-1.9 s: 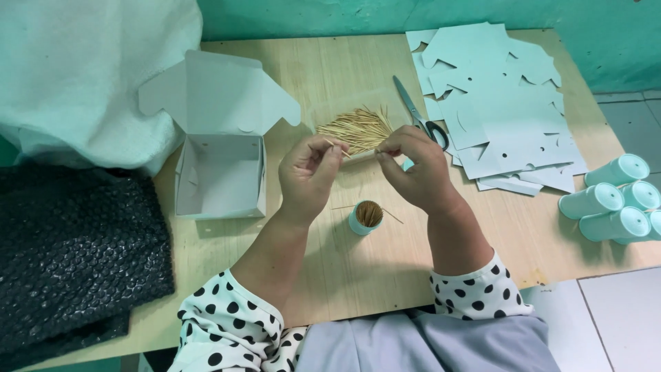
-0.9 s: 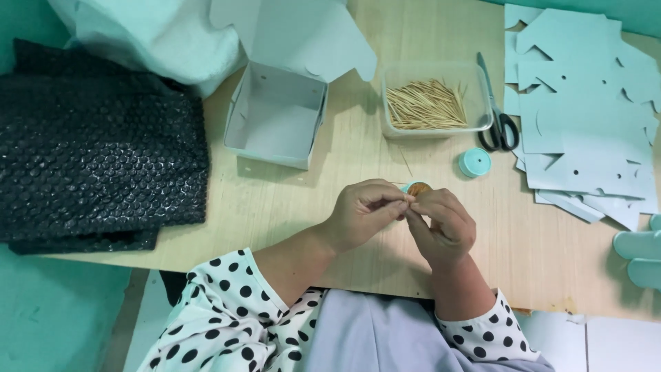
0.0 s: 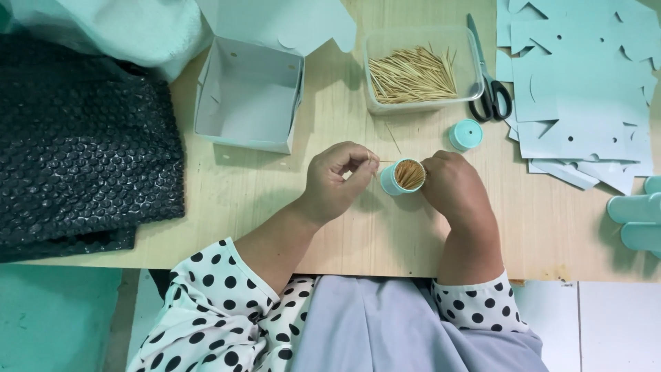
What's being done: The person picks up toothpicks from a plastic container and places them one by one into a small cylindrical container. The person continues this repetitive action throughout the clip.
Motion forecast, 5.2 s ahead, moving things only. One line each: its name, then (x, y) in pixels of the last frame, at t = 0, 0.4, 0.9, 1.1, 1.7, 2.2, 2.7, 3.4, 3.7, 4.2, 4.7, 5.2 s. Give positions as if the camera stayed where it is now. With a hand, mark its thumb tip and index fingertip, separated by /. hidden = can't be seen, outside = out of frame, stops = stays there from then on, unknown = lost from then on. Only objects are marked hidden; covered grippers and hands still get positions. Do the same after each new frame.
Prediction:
small bunch of toothpicks: (374, 165) (377, 171) (393, 197) (392, 201) (399, 207) (392, 200) (388, 198) (389, 194) (389, 196) (432, 172) (423, 169) (422, 166)
left hand: (374, 162)/(378, 163) (376, 161)/(380, 163) (394, 191)/(397, 195) (395, 195)/(401, 196) (398, 206)/(404, 204) (397, 198)/(399, 200) (396, 191)/(393, 193) (394, 192)/(395, 191) (395, 194)/(397, 193) (437, 173)/(446, 172) (434, 171)/(434, 169) (420, 166)/(424, 165)
right hand: (430, 175)/(426, 176) (430, 172)/(427, 175) (418, 186)/(415, 190) (398, 194)/(398, 197) (408, 196)/(405, 182) (368, 231)/(391, 179) (366, 217)/(380, 188) (367, 217)/(393, 184) (366, 213)/(393, 185) (445, 174)/(445, 162) (434, 164)/(437, 163) (427, 160)/(431, 161)

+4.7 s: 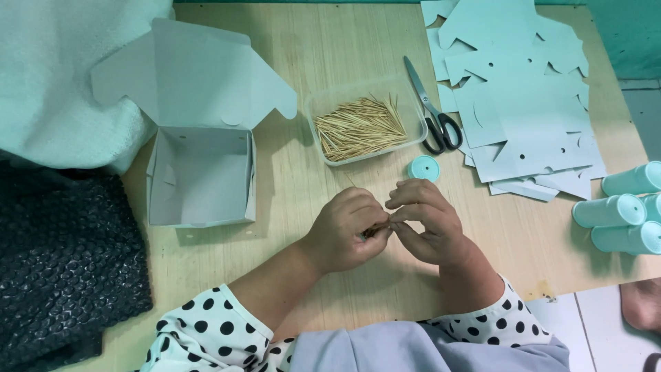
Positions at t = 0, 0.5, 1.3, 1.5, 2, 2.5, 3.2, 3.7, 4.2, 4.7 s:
left hand: (391, 226)/(390, 224) (375, 225)/(381, 219) (361, 213)/(368, 215) (363, 213)/(368, 215) (365, 217)/(367, 218) (371, 130)/(373, 136) (367, 136)/(355, 142) (366, 139)/(353, 148) (359, 121)/(353, 130) (365, 106)/(371, 102)
right hand: (389, 219)/(391, 219) (383, 214)/(386, 216) (397, 202)/(382, 211) (403, 208)/(380, 219) (403, 208)/(376, 217) (414, 125)/(399, 123) (378, 129)/(379, 124) (380, 139)/(380, 139) (382, 122)/(381, 118) (380, 116)/(374, 115)

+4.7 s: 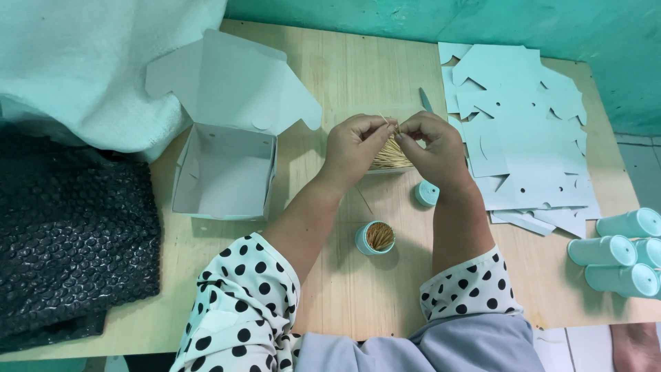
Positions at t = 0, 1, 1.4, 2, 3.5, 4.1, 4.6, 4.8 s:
small bunch of toothpicks: (391, 124) (367, 116) (391, 133) (396, 139) (383, 139) (389, 134) (374, 119) (384, 127)
left hand: (389, 124)/(395, 121) (365, 113)/(369, 115) (388, 138)/(395, 136) (390, 138)/(398, 134) (380, 139)/(383, 143) (385, 136)/(388, 136) (375, 124)/(379, 128) (381, 131)/(385, 134)
right hand: (400, 135)/(395, 133) (397, 136)/(394, 133) (396, 133)/(392, 129) (403, 132)/(400, 130) (392, 152)/(391, 147) (392, 142)/(387, 139) (396, 140)/(393, 135) (399, 131)/(397, 126)

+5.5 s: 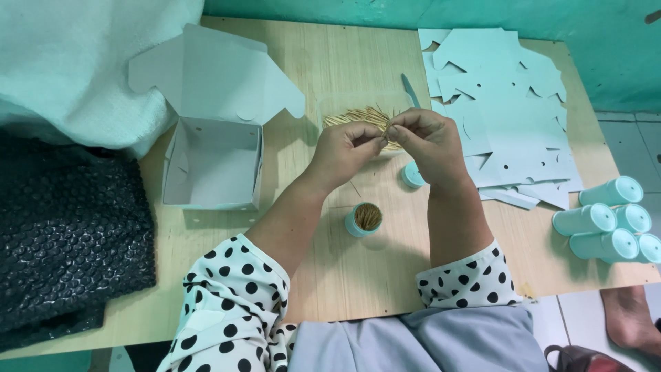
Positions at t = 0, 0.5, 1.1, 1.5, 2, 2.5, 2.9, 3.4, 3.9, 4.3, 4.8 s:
small bunch of toothpicks: (385, 135) (376, 208) (366, 219) hidden hidden hidden hidden hidden hidden hidden hidden
left hand: (382, 140)/(387, 140) (387, 213)/(386, 212) (365, 225)/(370, 206) (358, 235)/(367, 204) (364, 240)/(367, 206) (363, 239)/(369, 205) (373, 148)/(376, 138) (350, 126)/(346, 133) (346, 122)/(343, 136) (354, 105)/(358, 109) (385, 130)/(385, 129)
right hand: (388, 129)/(388, 124) (387, 206)/(388, 203) (370, 216)/(372, 216) (385, 209)/(375, 200) (387, 223)/(371, 206) (382, 219)/(371, 202) (401, 149)/(396, 142) (378, 131)/(383, 133) (377, 133)/(380, 134) (382, 113)/(381, 108) (380, 118)/(379, 116)

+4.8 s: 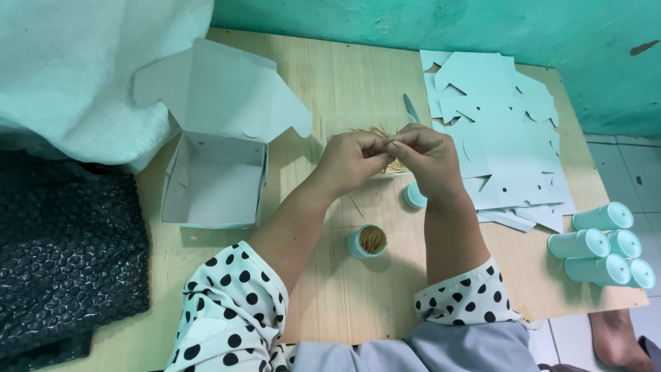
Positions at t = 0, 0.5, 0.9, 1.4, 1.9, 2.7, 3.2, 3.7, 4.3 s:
small bunch of toothpicks: (386, 145) (367, 220) (368, 226) (367, 229) (371, 239) (366, 236) (368, 234) (369, 236) hidden
left hand: (392, 156)/(391, 154) (368, 231)/(372, 226) (369, 238)/(372, 233) (371, 238)/(372, 237) (378, 241)/(381, 237) (344, 228)/(363, 229) (347, 228)/(362, 234) (355, 227)/(365, 236) (355, 198)/(375, 203)
right hand: (388, 145)/(387, 142) (354, 261)/(378, 199) (357, 262)/(373, 203) (356, 260)/(369, 213) (378, 234)/(380, 232) (370, 232)/(374, 232) (379, 226)/(373, 227) (390, 226)/(377, 233) (394, 195)/(386, 194)

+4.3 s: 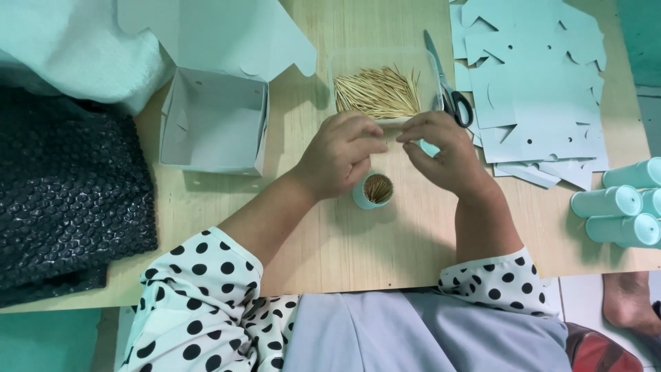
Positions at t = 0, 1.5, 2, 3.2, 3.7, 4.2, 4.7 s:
small bunch of toothpicks: hidden hidden (396, 75) (392, 72) (391, 70) (384, 66) (399, 86)
left hand: (364, 144)/(386, 150) (363, 83)/(372, 80) (395, 85)/(396, 76) (385, 81)/(385, 95) (387, 77)/(389, 85) (387, 65)/(388, 70) (397, 94)/(395, 98)
right hand: (408, 143)/(399, 141) (396, 91)/(397, 91) (400, 73)/(399, 77) (405, 60)/(403, 69) (395, 65)/(389, 59) (385, 77)/(388, 79) (375, 127)/(397, 28)

